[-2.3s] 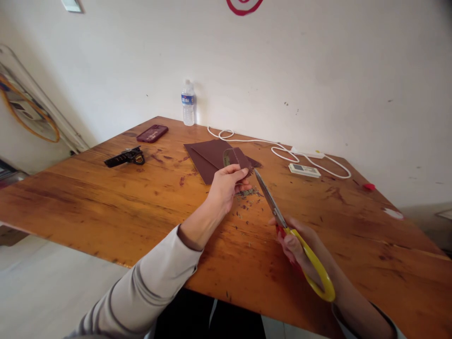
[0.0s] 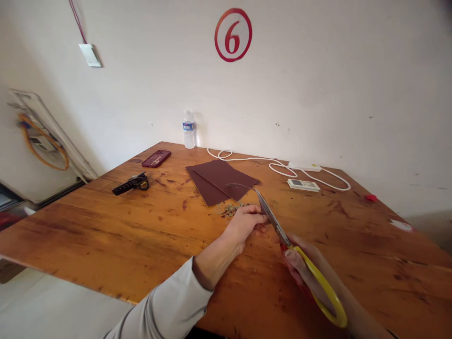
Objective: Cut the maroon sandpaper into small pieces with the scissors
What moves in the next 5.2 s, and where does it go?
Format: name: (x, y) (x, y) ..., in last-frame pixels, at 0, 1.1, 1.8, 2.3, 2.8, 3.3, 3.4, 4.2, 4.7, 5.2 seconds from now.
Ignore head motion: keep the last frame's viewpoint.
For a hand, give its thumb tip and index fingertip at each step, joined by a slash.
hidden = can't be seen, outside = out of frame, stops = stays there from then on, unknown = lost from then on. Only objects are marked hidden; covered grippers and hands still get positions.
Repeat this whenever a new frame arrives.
narrow maroon sandpaper strip: (242, 186) (241, 181) (234, 178) (235, 178) (236, 177) (236, 177) (235, 176) (237, 176) stops
left hand: (268, 219)/(268, 218) (262, 207)/(258, 207) (248, 191)/(239, 195) (249, 191)/(240, 194) (249, 191)/(241, 195) (247, 192)/(241, 195) (248, 192)/(241, 194) (249, 192)/(242, 196) (249, 190)/(242, 191) (249, 190)/(243, 192)

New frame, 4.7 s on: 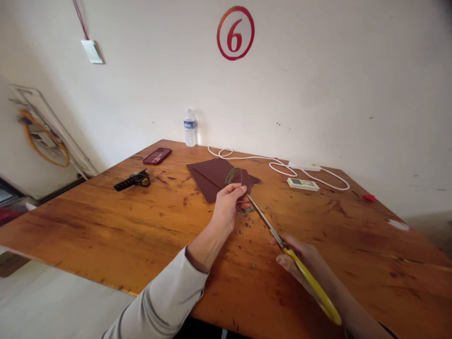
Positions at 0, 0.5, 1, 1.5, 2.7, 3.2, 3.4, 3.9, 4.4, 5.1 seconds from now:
scissors with red and yellow handles: (283, 248) (283, 247) (285, 246) (289, 243) (298, 241) (299, 242) (298, 242) (298, 239) stops
narrow maroon sandpaper strip: (239, 173) (239, 173) (239, 173) (245, 177) (260, 169) (261, 169) (261, 169) (261, 163) (260, 163) (257, 168)
left hand: (249, 187)/(242, 189) (249, 187)/(243, 189) (250, 187)/(242, 190) (258, 193)/(251, 196) (224, 185)/(224, 175) (243, 197)/(235, 190) (240, 196)/(234, 194) (230, 195)/(229, 197) (228, 196)/(230, 199) (224, 198)/(226, 199)
right hand: (274, 253)/(278, 260) (274, 253)/(278, 260) (279, 257)/(283, 259) (280, 249)/(277, 247) (291, 244)/(281, 231) (289, 243)/(280, 232) (288, 242)/(279, 232) (289, 241)/(279, 230) (288, 240)/(279, 230) (285, 240)/(277, 231)

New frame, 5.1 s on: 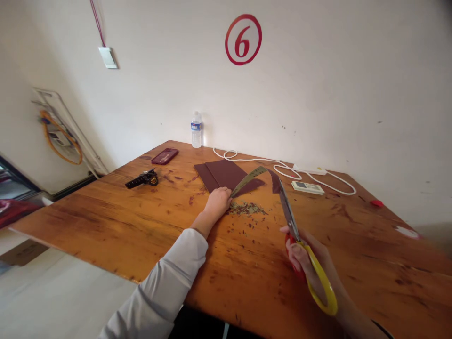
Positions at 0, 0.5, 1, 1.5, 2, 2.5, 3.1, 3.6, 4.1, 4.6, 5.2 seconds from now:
scissors with red and yellow handles: (298, 239) (300, 239) (290, 247) (285, 247) (290, 315) outside outside outside outside (282, 262) (267, 236)
narrow maroon sandpaper strip: (261, 169) (268, 172) (257, 171) (247, 183) (250, 207) (246, 245) (237, 257) (236, 260) (240, 246) (249, 178) (245, 171)
left hand: (229, 198)/(230, 199) (247, 196)/(253, 194) (266, 179)/(265, 177) (254, 197)/(254, 193) (257, 234)/(259, 222) (253, 297)/(255, 271) (248, 313)/(239, 312) (247, 315)/(239, 313) (249, 281)/(240, 272) (261, 195)/(253, 191) (248, 185)/(244, 179)
right hand: (288, 241)/(281, 232) (290, 241)/(282, 232) (283, 249)/(276, 247) (281, 247)/(271, 248) (289, 311)/(266, 308) unknown

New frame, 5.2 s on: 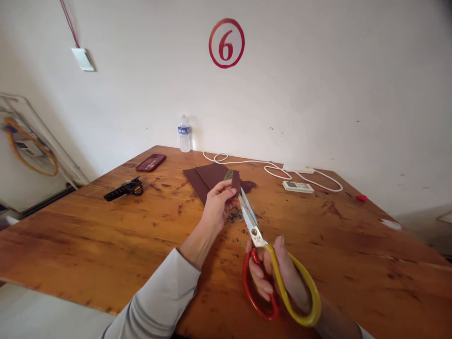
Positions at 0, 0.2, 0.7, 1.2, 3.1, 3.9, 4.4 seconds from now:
right hand: (250, 253)/(240, 242) (252, 255)/(242, 244) (262, 258)/(251, 246) (257, 255)/(247, 243) (256, 255)/(247, 243) (259, 262)/(249, 248) (256, 251)/(246, 242)

